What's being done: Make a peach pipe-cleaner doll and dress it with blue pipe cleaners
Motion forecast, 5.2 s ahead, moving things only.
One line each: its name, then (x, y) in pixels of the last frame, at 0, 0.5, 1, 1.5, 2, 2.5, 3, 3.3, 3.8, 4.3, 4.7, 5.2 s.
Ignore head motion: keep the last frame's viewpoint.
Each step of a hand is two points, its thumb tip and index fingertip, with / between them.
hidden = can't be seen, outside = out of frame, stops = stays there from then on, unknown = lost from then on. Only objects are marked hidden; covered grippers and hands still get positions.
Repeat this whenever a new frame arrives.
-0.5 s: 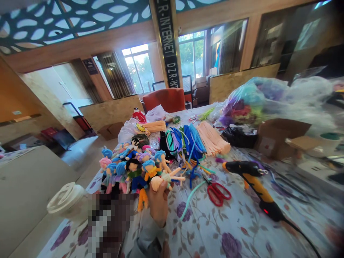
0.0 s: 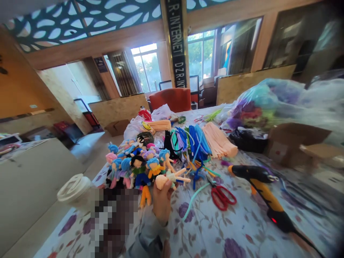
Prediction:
peach pipe-cleaner doll with pale green top: (170, 178) (167, 180) (172, 180) (171, 180) (171, 181) (175, 183) stops
short dark blue pipe cleaner: (196, 178) (196, 178) (194, 174) (194, 173) (196, 172) (188, 182) (187, 186) stops
left hand: (170, 180)/(165, 176) (168, 180)/(165, 177) (174, 180)/(171, 177) (173, 180)/(170, 178) (172, 181)/(169, 179) (177, 184)/(172, 180) (179, 186)/(174, 182) (180, 187)/(174, 182) (181, 187)/(174, 182) (178, 184)/(173, 180) (179, 186)/(174, 181) (181, 185)/(174, 176)

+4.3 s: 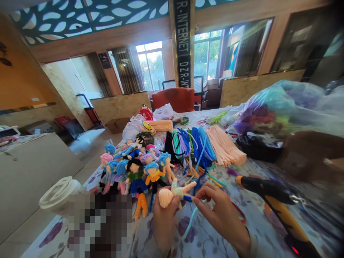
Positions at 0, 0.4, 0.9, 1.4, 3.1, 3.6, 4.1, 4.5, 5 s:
peach pipe-cleaner doll with pale green top: (176, 193) (177, 194) (178, 194) (177, 195) hidden (177, 192) (178, 192) (178, 192) (169, 188)
short dark blue pipe cleaner: (188, 199) (189, 200) (188, 200) (188, 202) (187, 203) (188, 203) (187, 200) (188, 201) (201, 182)
right hand: (195, 196)/(200, 204) (191, 196)/(194, 203) (190, 196)/(194, 203) (188, 200)/(193, 205) (188, 202)/(191, 205) (189, 203)/(193, 205) (189, 202)/(193, 204) (190, 202)/(194, 204) (209, 179)/(208, 189)

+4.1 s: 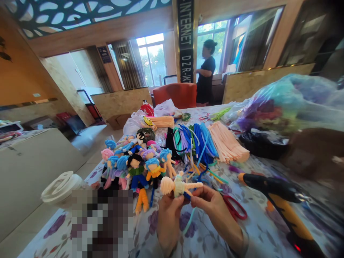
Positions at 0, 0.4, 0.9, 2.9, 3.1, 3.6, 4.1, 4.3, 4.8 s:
peach pipe-cleaner doll with pale green top: (178, 188) (179, 188) (169, 184) (181, 186) (183, 187) stops
black and orange hot glue gun: (271, 192) (271, 192) (271, 192) (258, 220) (240, 218) (237, 216) stops
short dark blue pipe cleaner: (188, 196) (188, 197) (202, 178) hidden hidden hidden hidden hidden hidden
right hand: (190, 198)/(194, 200) (190, 198)/(195, 200) (210, 175)/(209, 186) (248, 231)/(240, 228) (228, 235)/(228, 237) (228, 230)/(225, 229) (230, 233)/(227, 233) (230, 229)/(227, 233) (227, 232)/(227, 234)

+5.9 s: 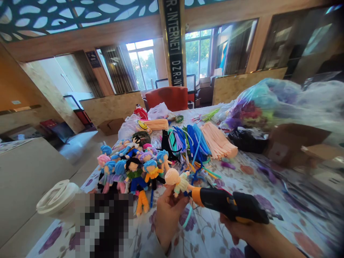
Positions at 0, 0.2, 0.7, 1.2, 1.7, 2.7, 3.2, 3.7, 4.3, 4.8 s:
peach pipe-cleaner doll with pale green top: (181, 182) (181, 182) (181, 182) (180, 182) (180, 182) (178, 183) (176, 181) (173, 179) (172, 179) (174, 181)
black and orange hot glue gun: (231, 204) (231, 204) (231, 204) (231, 204) (231, 204) (266, 174) (258, 175) (253, 175) stops
left hand: (188, 197)/(182, 182) (188, 197)/(182, 182) (188, 196)/(182, 181) (189, 197)/(182, 181) (189, 196)/(183, 182) (184, 194)/(180, 182) (182, 191)/(179, 181) (176, 189)/(175, 177) (177, 188)/(172, 177) (178, 190)/(171, 178)
right hand: (221, 220)/(224, 226) (222, 220)/(225, 226) (222, 221)/(226, 229) (221, 221)/(223, 225) (228, 226)/(222, 221) (255, 186)/(248, 185) unknown

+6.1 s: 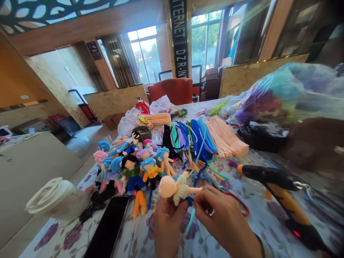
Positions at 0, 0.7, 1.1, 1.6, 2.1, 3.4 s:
left hand: (188, 201)/(180, 187) (188, 202)/(181, 190) (189, 201)/(182, 190) (185, 195)/(181, 185) (187, 195)/(183, 187) (181, 193)/(179, 185)
right hand: (199, 201)/(198, 209) (198, 200)/(194, 207) (197, 200)/(195, 208) (195, 203)/(191, 207) (196, 202)/(194, 210) (195, 204)/(186, 192)

